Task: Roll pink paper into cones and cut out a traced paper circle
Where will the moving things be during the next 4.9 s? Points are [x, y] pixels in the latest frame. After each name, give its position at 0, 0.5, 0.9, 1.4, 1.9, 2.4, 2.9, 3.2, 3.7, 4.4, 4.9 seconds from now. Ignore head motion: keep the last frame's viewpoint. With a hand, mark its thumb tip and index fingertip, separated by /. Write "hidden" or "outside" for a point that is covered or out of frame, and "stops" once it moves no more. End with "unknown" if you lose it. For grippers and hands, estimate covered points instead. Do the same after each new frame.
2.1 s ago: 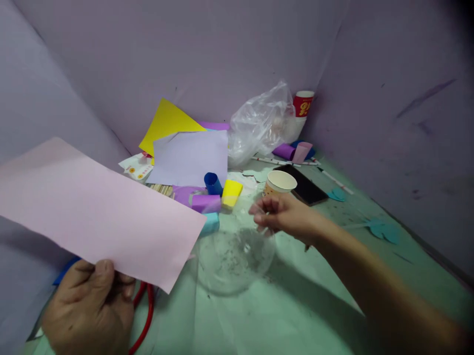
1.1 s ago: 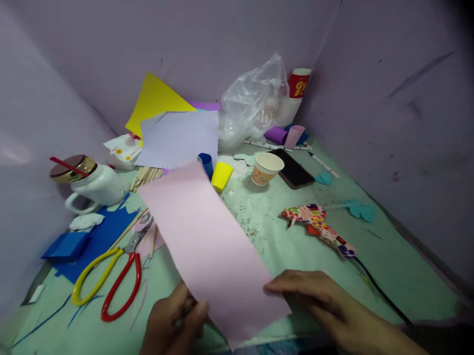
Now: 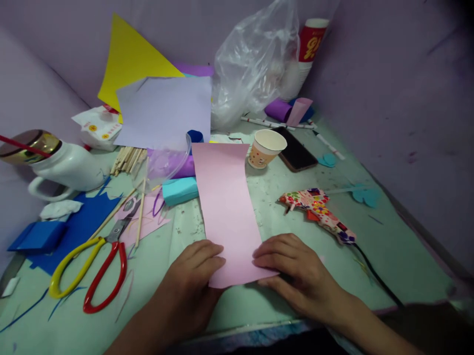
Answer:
pink paper sheet: [228, 215] [226, 200] [223, 199] [225, 201] [224, 199] [222, 197] [222, 197] [220, 199] [220, 200] [221, 197] [219, 207]
left hand: [218, 279]/[228, 264] [220, 243]/[218, 258] [219, 241]/[213, 256] [218, 253]/[221, 234] [213, 252]/[218, 234] [206, 247]/[212, 226] [205, 249]/[212, 220] [204, 250]/[213, 223] [203, 252]/[209, 222] [203, 223]/[209, 218] [210, 234]/[214, 239]
right hand: [258, 279]/[253, 267] [266, 253]/[252, 234] [241, 252]/[233, 234] [241, 251]/[236, 239] [238, 243]/[235, 240] [243, 235]/[225, 228] [251, 233]/[232, 224] [242, 238]/[224, 225] [234, 242]/[217, 228] [233, 231]/[225, 221] [235, 241]/[220, 230]

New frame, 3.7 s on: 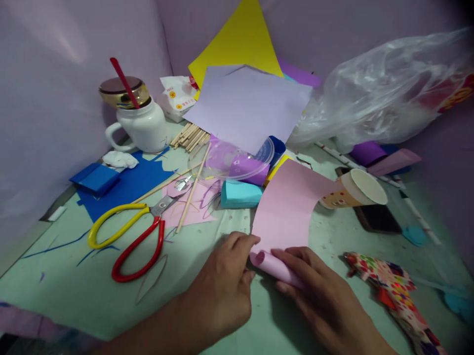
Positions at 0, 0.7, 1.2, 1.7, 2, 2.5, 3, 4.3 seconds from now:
pink paper sheet: [283, 225] [284, 221] [279, 231] [285, 238] [283, 240] [292, 241] [280, 219] [313, 259]
left hand: [244, 273]/[262, 243] [252, 239]/[256, 235] [262, 258]/[265, 266] [261, 267]/[272, 271] [261, 267]/[274, 269] [263, 266]/[270, 272] [265, 273]/[264, 245] [285, 298]/[292, 296]
right hand: [286, 281]/[270, 254] [292, 269]/[283, 252] [291, 282]/[275, 259] [289, 280]/[280, 263] [290, 283]/[284, 270] [311, 289]/[303, 266] [355, 287]/[334, 254] [329, 299]/[318, 287]

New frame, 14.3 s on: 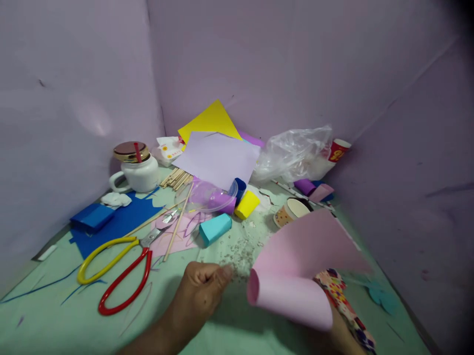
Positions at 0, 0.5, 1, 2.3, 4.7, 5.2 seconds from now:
pink paper sheet: hidden [280, 275] [273, 283] [267, 289] [257, 275] [255, 280]
left hand: [233, 262]/[213, 300] [240, 287]/[243, 287] [244, 301]/[244, 307] unknown

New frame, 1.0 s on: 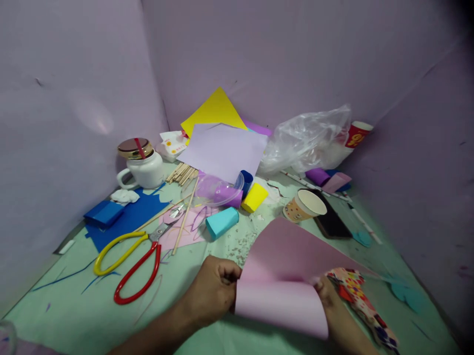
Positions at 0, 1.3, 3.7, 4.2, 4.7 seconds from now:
pink paper sheet: [283, 278] [277, 285] [266, 270] [264, 274] [268, 274]
right hand: [310, 275]/[304, 297] [280, 288]/[274, 290] [288, 295]/[283, 295] [281, 286]/[278, 290] [280, 287]/[275, 284]

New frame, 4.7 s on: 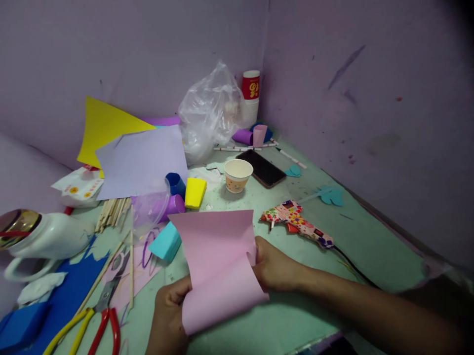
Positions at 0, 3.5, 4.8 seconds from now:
pink paper sheet: [218, 268] [204, 259] [208, 249]
left hand: [210, 301]/[216, 291] [201, 301]/[204, 290] [194, 283]/[193, 290]
right hand: [232, 273]/[230, 272] [239, 258]/[234, 242] [235, 256]/[253, 249]

